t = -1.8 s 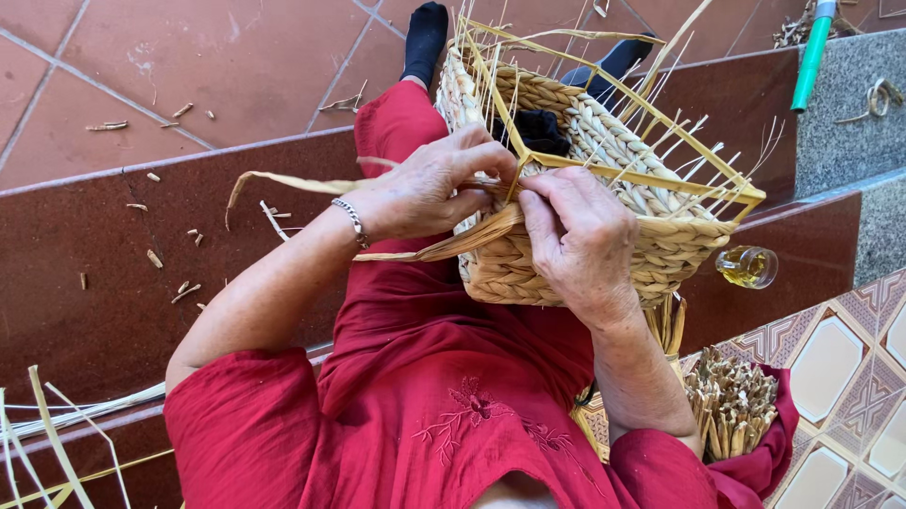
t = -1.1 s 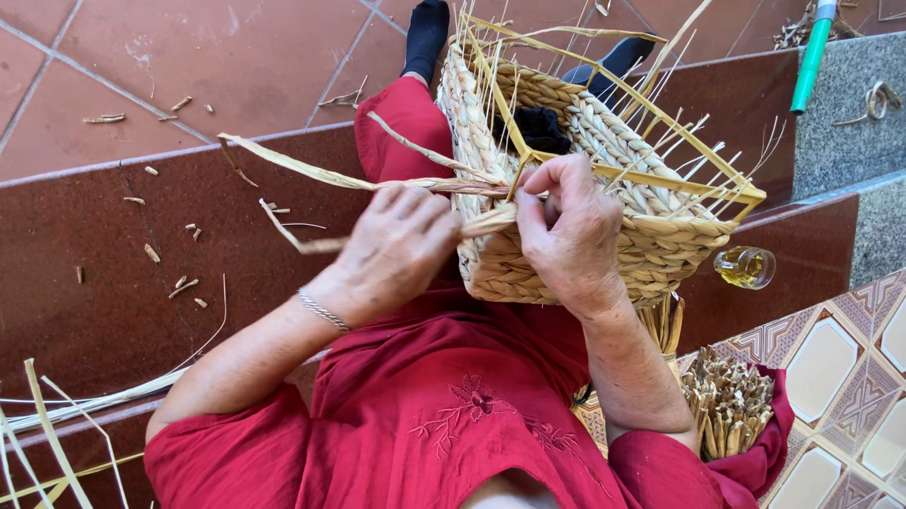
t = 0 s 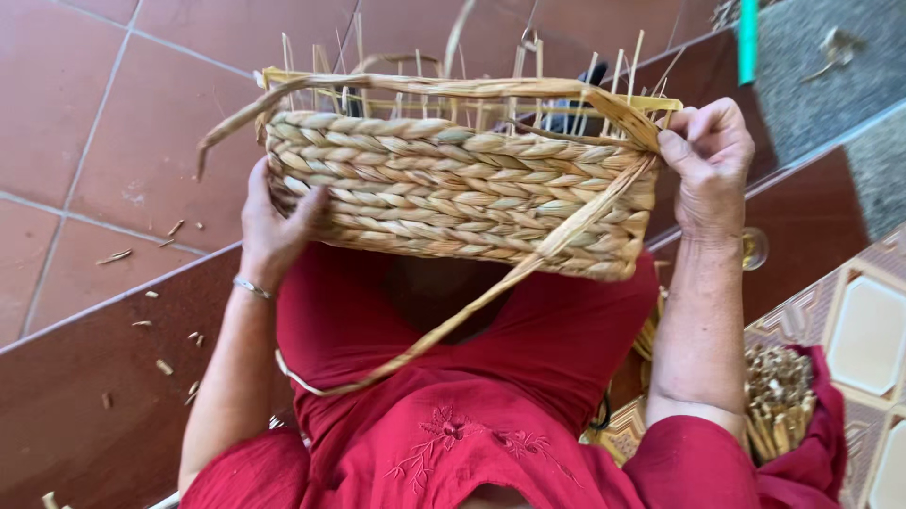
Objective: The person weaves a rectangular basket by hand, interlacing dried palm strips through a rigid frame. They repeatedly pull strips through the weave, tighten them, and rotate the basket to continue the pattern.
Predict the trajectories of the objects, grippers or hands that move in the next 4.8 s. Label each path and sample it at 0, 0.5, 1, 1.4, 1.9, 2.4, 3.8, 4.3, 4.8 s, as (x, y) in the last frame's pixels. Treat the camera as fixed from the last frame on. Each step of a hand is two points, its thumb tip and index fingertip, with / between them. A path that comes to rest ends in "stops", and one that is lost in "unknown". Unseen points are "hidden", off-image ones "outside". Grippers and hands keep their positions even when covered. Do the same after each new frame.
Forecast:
rectangular woven basket: (460, 177) (454, 191) (456, 192) (460, 185) (459, 187) (442, 190) (454, 187) (445, 190) (448, 181)
left hand: (320, 191)/(281, 157) (332, 216)/(301, 168) (541, 212)/(554, 197) (578, 157)/(579, 132) (554, 229)/(552, 193) (488, 213)/(479, 208) (549, 210)/(544, 206) (495, 209)/(502, 198) (498, 258)/(496, 222)
right hand: (656, 138)/(689, 136) (600, 187)/(600, 174) (585, 182)/(591, 172) (591, 182)/(590, 172) (573, 186)/(576, 180) (573, 171)/(579, 177) (567, 184)/(571, 169) (554, 184)/(560, 188) (562, 165)/(566, 162)

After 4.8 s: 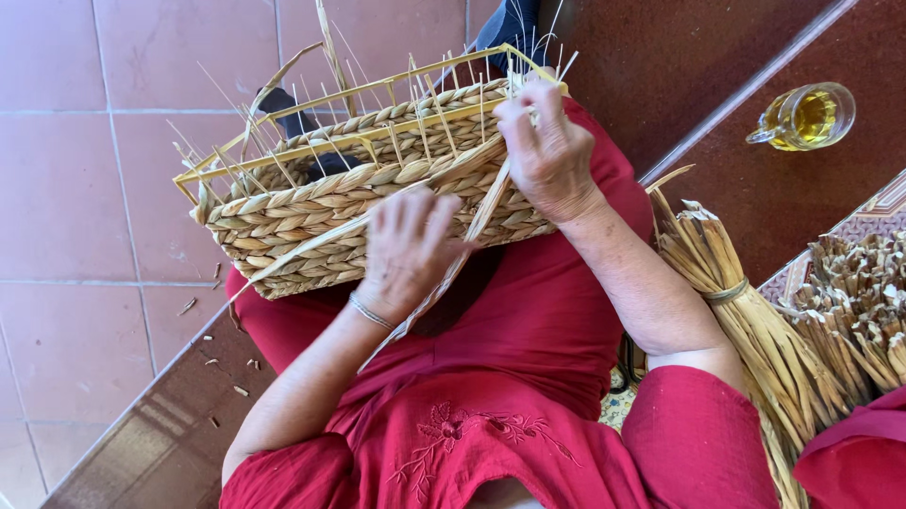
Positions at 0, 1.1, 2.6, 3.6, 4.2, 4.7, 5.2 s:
left hand: (462, 244)/(443, 209) (457, 165)/(459, 137) (477, 202)/(472, 164) (393, 274)/(375, 236) (431, 236)/(439, 204) (467, 134)/(448, 139) (468, 213)/(460, 196)
right hand: (505, 113)/(506, 110) (506, 140)/(498, 111) (488, 147)/(479, 139) (478, 132)/(473, 132) (481, 162)/(473, 148) (492, 176)/(477, 153) (460, 155)/(457, 145)

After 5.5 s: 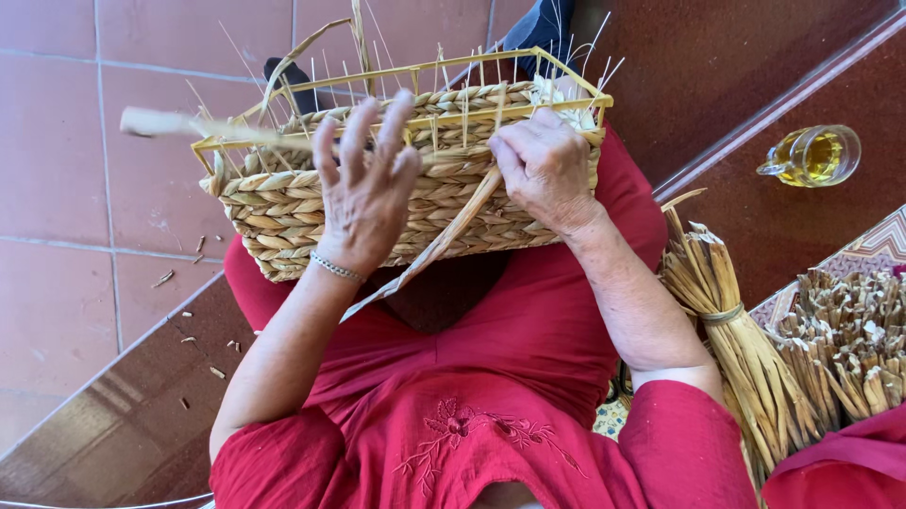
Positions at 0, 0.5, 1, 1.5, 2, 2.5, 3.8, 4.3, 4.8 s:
rectangular woven basket: (408, 173) (410, 168) (417, 166) (408, 185) (405, 173) (409, 170) (422, 170) stops
left hand: (404, 163)/(404, 158) (424, 239)/(412, 216) (401, 160)/(399, 140) (472, 148)/(467, 142) (387, 177)/(387, 147) (409, 247)/(396, 213) (368, 172)/(360, 153) (384, 242)/(359, 200) (411, 183)/(420, 157)
right hand: (494, 140)/(499, 143) (498, 124)/(494, 115) (482, 176)/(478, 149) (495, 155)/(478, 142) (471, 156)/(468, 145) (460, 123)/(461, 114) (452, 152)/(452, 146) (449, 127)/(450, 124) (443, 143)/(448, 123)

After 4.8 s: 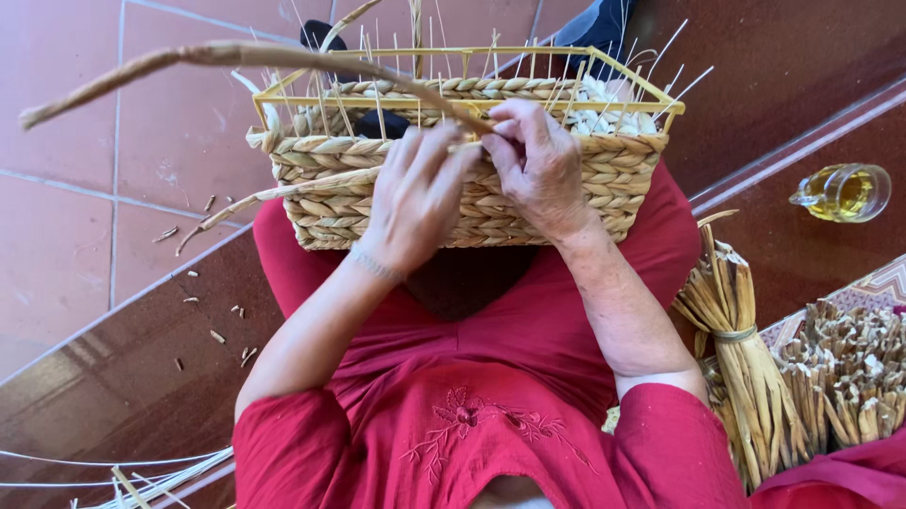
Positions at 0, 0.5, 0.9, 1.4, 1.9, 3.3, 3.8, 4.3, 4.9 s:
rectangular woven basket: (464, 156) (455, 159) (458, 156) (458, 162) (452, 166) (436, 170) (462, 163) (461, 162) (467, 168)
left hand: (448, 170)/(462, 145) (452, 134)/(447, 131) (466, 148)/(463, 136) (446, 144)/(437, 139) (429, 155)/(425, 144) (406, 170)/(401, 167) (307, 205)/(303, 196) (393, 202)/(396, 176) (454, 171)/(454, 162)
right hand: (484, 134)/(493, 114) (484, 161)/(491, 119) (466, 175)/(478, 151) (489, 157)/(486, 136) (490, 162)/(486, 130) (638, 125)/(624, 125) (661, 126)/(665, 119) (471, 169)/(458, 142) (468, 145)/(463, 136)

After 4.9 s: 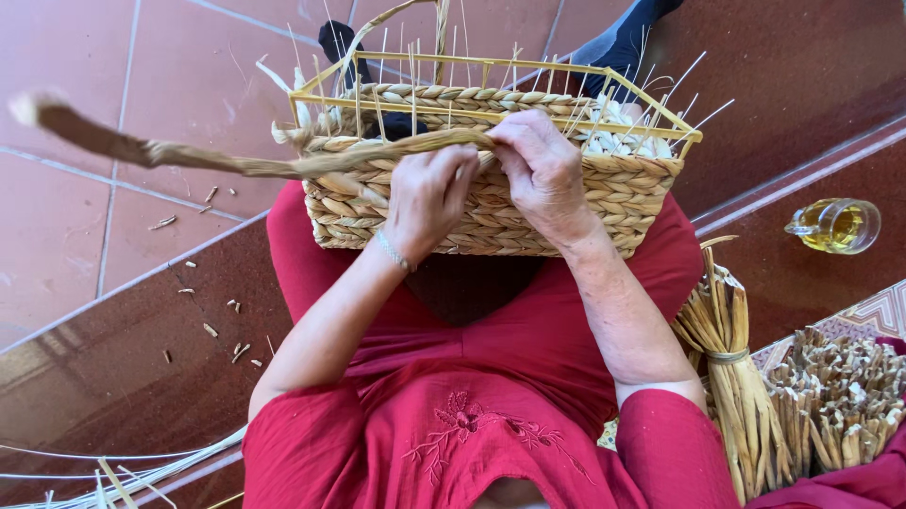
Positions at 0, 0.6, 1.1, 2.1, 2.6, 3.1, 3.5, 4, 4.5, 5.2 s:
rectangular woven basket: (488, 167) (501, 163) (457, 150) (513, 161) (513, 161) (513, 161) (523, 165) (478, 166) stops
long dried palm strip: hidden hidden hidden (713, 299) (686, 270) (498, 215) (137, 110) (342, 160) (368, 151) (333, 176)
left hand: (475, 169)/(477, 160) (394, 168)/(397, 161) (302, 146)/(301, 139) (577, 276)/(598, 240) (620, 212)/(623, 215) unknown
right hand: (494, 144)/(491, 134) (496, 137)/(499, 135) (727, 274)/(730, 266) (659, 268)/(673, 265) (671, 317)/(736, 284) (699, 315)/(744, 292) (554, 156)/(556, 133) (489, 176)/(491, 170) (491, 132)/(497, 112) (477, 145)/(467, 137)

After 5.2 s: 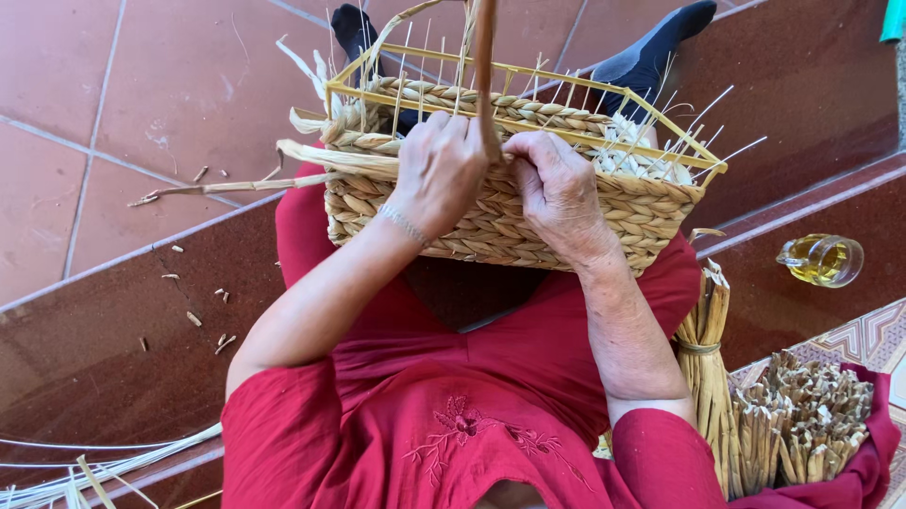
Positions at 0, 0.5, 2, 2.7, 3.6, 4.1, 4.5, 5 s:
rectangular woven basket: (512, 170) (518, 170) (521, 177) (523, 180) (525, 179) (520, 177) (524, 175) (533, 178)
long dried palm strip: (361, 163) (343, 196) (443, 42) (411, 221) (353, 154) (300, 192) (317, 146) (277, 230)
left hand: (485, 146)/(481, 141) (463, 197)/(462, 170) (463, 120)/(458, 92) (411, 140)/(416, 123) (403, 199)/(401, 182) (436, 156)/(431, 139) (445, 193)/(446, 182) (385, 182)/(391, 168)
right hand: (516, 154)/(511, 144) (497, 157)/(487, 142) (497, 147)/(493, 137) (472, 157)/(468, 152) (463, 146)/(448, 133) (464, 155)/(457, 144) (450, 149)/(443, 132) (446, 139)/(453, 141)

